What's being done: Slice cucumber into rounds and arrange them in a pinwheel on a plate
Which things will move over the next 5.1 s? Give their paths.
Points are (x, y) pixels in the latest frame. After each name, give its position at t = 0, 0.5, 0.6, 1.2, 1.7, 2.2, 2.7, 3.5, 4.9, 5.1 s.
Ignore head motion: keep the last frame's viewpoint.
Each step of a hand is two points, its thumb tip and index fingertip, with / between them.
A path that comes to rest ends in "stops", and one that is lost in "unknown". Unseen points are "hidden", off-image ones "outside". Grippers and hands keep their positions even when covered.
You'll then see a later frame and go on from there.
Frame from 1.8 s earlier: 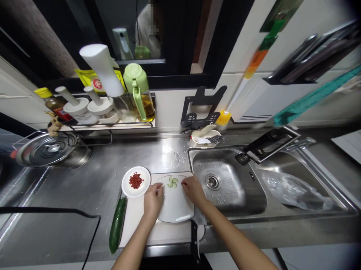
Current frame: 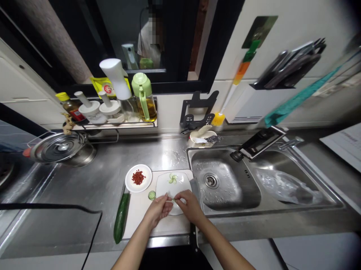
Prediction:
thin cucumber slice: (171, 198) (180, 198) (181, 196) (184, 191) stops
thin cucumber slice: (152, 195) (152, 195) (152, 195) (152, 195) (152, 195) (152, 195) (152, 195) hidden (154, 196) (166, 200)
left hand: (169, 192)/(171, 199) (178, 197)/(176, 193) (179, 196)/(177, 194) (179, 193)/(182, 193) (179, 193)/(181, 190) (181, 197)/(185, 193) (181, 196)/(185, 193) (161, 195)/(162, 189) (154, 195)/(153, 196) (163, 200)/(162, 200)
right hand: (177, 200)/(175, 201) (185, 198)/(183, 198) (187, 195)/(185, 195) (189, 186)/(187, 188) (189, 186)/(189, 188) (192, 199)/(188, 190) (192, 198)/(188, 188) (191, 200)/(188, 194) (179, 204)/(175, 203) (174, 201)/(170, 198)

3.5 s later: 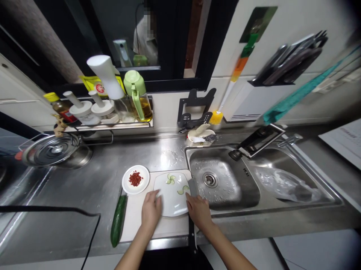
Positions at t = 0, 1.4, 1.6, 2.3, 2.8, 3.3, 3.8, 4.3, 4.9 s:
thin cucumber slice: hidden (151, 198) (163, 202) (169, 206) (181, 207) (182, 191) stops
left hand: (159, 196)/(160, 190) (151, 197)/(150, 198) (160, 201)/(160, 202) (169, 200)/(170, 205) (177, 202)/(176, 200) (179, 187)/(180, 188) stops
right hand: (189, 201)/(186, 194) (177, 206)/(173, 205) (172, 203)/(168, 199) (175, 208)/(170, 208) (185, 204)/(183, 202) (188, 193)/(187, 193) stops

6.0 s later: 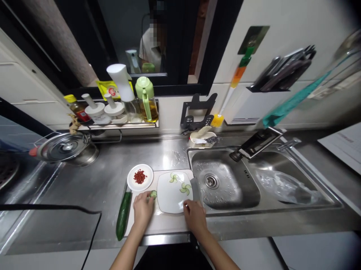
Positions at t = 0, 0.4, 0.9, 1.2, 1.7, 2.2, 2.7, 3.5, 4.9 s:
thin cucumber slice: (153, 194) (153, 194) (153, 194) (153, 194) (168, 202) (169, 203) (174, 206) stops
left hand: (151, 196)/(152, 193) (151, 197)/(150, 193) (152, 197)/(151, 195) (153, 196)/(152, 198) (169, 200)/(167, 200) (168, 196)/(169, 203) (171, 200)/(171, 198) (170, 200)/(171, 201) (167, 210)/(175, 203)
right hand: (187, 206)/(184, 208) (182, 209)/(180, 211) (182, 209)/(180, 211) (181, 208)/(178, 210) (173, 200)/(169, 199) (175, 204)/(173, 206) (179, 206)/(178, 206) (179, 210)/(176, 210) (180, 220)/(175, 210)

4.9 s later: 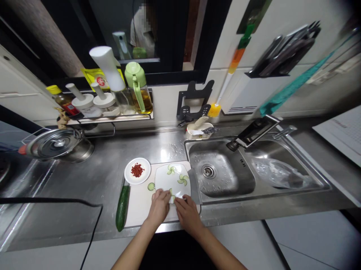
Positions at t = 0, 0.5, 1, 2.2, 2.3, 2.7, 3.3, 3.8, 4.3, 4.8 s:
thin cucumber slice: (151, 186) (151, 186) (151, 185) (168, 189) (168, 190) (170, 191) (171, 193) stops
left hand: (166, 201)/(174, 193) (153, 191)/(156, 186) (150, 188)/(150, 186) (166, 185)/(167, 188) (166, 184)/(168, 190) (169, 190)/(168, 188) (168, 196)/(169, 196) stops
right hand: (179, 209)/(173, 200) (180, 206)/(174, 199) (179, 206)/(174, 201) (172, 188)/(170, 189) (171, 189)/(170, 190) (175, 190)/(172, 192) stops

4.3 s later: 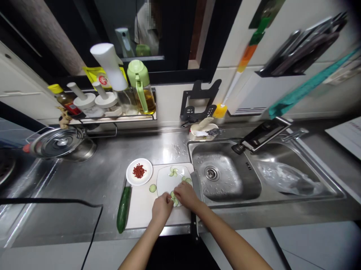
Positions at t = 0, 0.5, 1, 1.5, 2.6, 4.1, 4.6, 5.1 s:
thin cucumber slice: (153, 188) (153, 188) (153, 188) (153, 188) (166, 193) (161, 184) stops
left hand: (170, 201)/(171, 200) (170, 200)/(171, 201) (154, 192)/(154, 191) (151, 191)/(151, 186) (165, 192)/(163, 192) (157, 186)/(158, 186) (160, 194)/(162, 187) (163, 197)/(163, 188)
right hand: (176, 193)/(176, 195) (176, 193)/(177, 196) (184, 194)/(182, 196) (185, 198)/(183, 200) (169, 191)/(167, 192) (165, 180)/(166, 183) (169, 189)/(166, 186) (169, 192)/(165, 185)

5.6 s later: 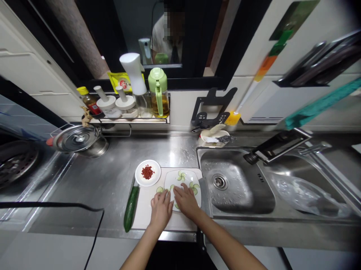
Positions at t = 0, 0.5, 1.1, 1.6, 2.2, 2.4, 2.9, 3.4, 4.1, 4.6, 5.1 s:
thin cucumber slice: (160, 191) (160, 191) (161, 191) (171, 199) (170, 198) (170, 197) (170, 190) stops
left hand: (170, 201)/(171, 192) (157, 193)/(155, 187) (159, 191)/(159, 192) (171, 197)/(169, 196) (170, 191)/(170, 195) (171, 193)/(169, 191) (166, 187)/(167, 187) stops
right hand: (177, 196)/(173, 190) (179, 197)/(176, 191) (181, 199)/(176, 194) (175, 196)/(171, 193) (174, 198)/(172, 200) (176, 197)/(174, 197) (176, 191)/(174, 191) stops

